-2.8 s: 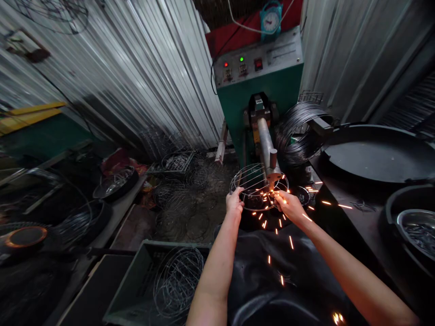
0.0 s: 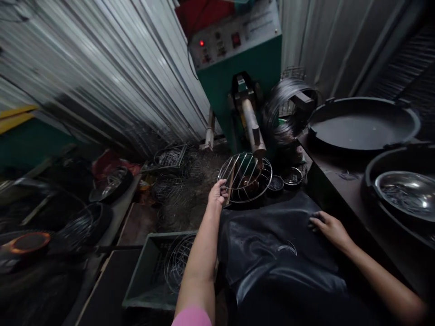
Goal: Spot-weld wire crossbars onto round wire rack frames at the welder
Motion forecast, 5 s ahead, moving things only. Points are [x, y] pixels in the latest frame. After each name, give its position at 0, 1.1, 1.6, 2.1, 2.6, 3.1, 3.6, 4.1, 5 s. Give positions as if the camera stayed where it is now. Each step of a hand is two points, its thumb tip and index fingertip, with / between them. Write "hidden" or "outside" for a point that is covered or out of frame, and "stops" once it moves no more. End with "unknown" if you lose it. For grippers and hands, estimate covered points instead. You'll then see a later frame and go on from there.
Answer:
right hand: [309, 215]/[311, 216] [263, 176]/[264, 179] [261, 172]/[263, 175] [270, 171]/[268, 172] [271, 178]/[268, 178] [262, 177]/[260, 177] [262, 173]/[261, 175] [263, 170]/[261, 173] [302, 209]/[298, 207]

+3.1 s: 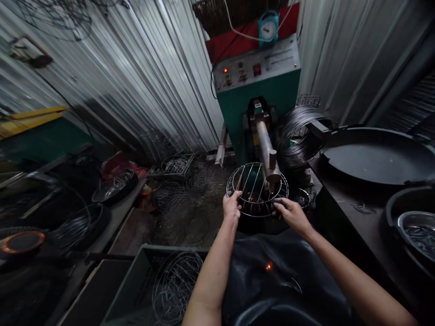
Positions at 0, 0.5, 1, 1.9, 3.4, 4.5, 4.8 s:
round wire rack: [258, 189] [257, 188] [258, 188] [263, 195] [270, 208] stops
left hand: [240, 191]/[233, 193] [240, 190]/[234, 193] [242, 188]/[237, 194] [261, 188]/[253, 179] [273, 208]/[263, 202] [268, 203]/[265, 204] [265, 197]/[267, 201]
right hand: [273, 203]/[271, 203] [274, 200]/[271, 201] [274, 196]/[272, 198] [314, 244]/[310, 240] [280, 201]/[279, 204] [283, 208]/[283, 211] [277, 196]/[278, 200]

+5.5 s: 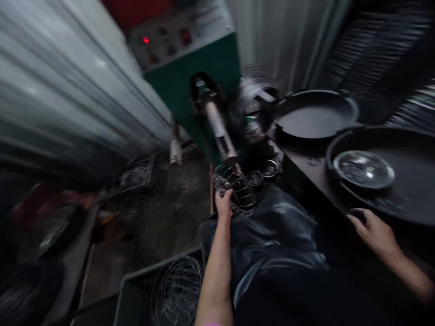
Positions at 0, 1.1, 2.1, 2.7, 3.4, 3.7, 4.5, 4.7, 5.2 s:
round wire rack: [234, 189] [235, 188] [227, 189] [228, 188] [240, 190] [241, 189] stops
dark metal pliers: [358, 216] hidden [262, 196] [264, 195] hidden hidden hidden hidden hidden
left hand: [230, 190]/[226, 193] [235, 190]/[228, 195] [233, 192]/[227, 196] [234, 192]/[228, 196] [233, 187]/[233, 188] [235, 186]/[235, 187] [237, 182]/[240, 184] [236, 182]/[240, 185] [233, 184]/[237, 187]

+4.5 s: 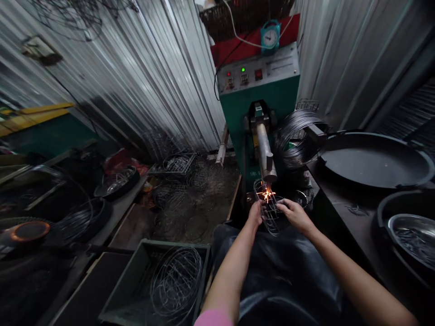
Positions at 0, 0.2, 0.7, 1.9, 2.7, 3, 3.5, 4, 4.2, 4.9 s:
left hand: [264, 199]/[266, 202] [264, 199]/[266, 203] [260, 199]/[262, 203] [270, 213]/[264, 198] [271, 207]/[263, 196] [269, 204]/[261, 194] [269, 204]/[261, 194] [266, 203]/[264, 199] [265, 203]/[264, 199] [266, 208]/[265, 206]
right hand: [278, 203]/[277, 206] [277, 202]/[277, 207] [279, 202]/[277, 200] [277, 204]/[276, 205] [278, 202]/[277, 205] [275, 199]/[275, 201] [279, 207]/[277, 207] [274, 198]/[273, 199] [276, 200]/[274, 200] [281, 216]/[281, 216]

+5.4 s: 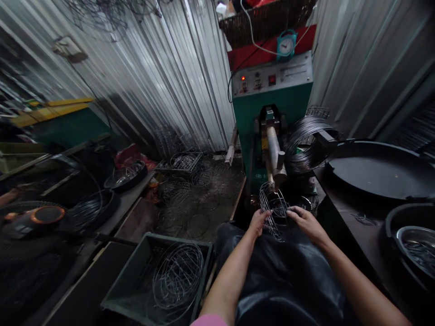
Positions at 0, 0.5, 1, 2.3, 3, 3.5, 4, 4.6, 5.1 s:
left hand: [271, 211]/[270, 213] [268, 204]/[271, 207] [268, 202]/[269, 207] [273, 217]/[270, 204] [275, 219]/[270, 207] [276, 216]/[269, 201] [276, 215]/[268, 199] [276, 210]/[267, 199] [278, 214]/[268, 200]
right hand: [286, 210]/[284, 213] [281, 198]/[281, 202] [280, 196]/[279, 200] [289, 222]/[287, 221] [288, 225]/[286, 225] [285, 209]/[283, 209] [283, 203]/[283, 207] [285, 205]/[283, 207] [285, 208]/[283, 208]

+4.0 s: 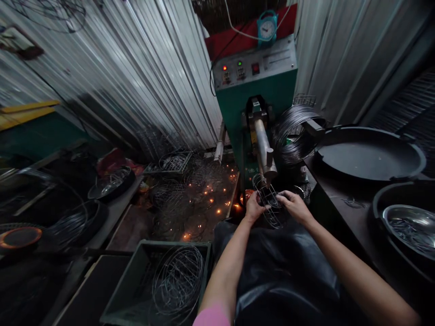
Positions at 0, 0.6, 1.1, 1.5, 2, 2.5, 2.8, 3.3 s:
right hand: [277, 197]/[277, 200] [278, 198]/[277, 201] [279, 202]/[277, 201] [284, 208]/[282, 209] [278, 198]/[278, 201] [283, 209]/[283, 211] [279, 198]/[279, 200] [280, 203]/[280, 205]

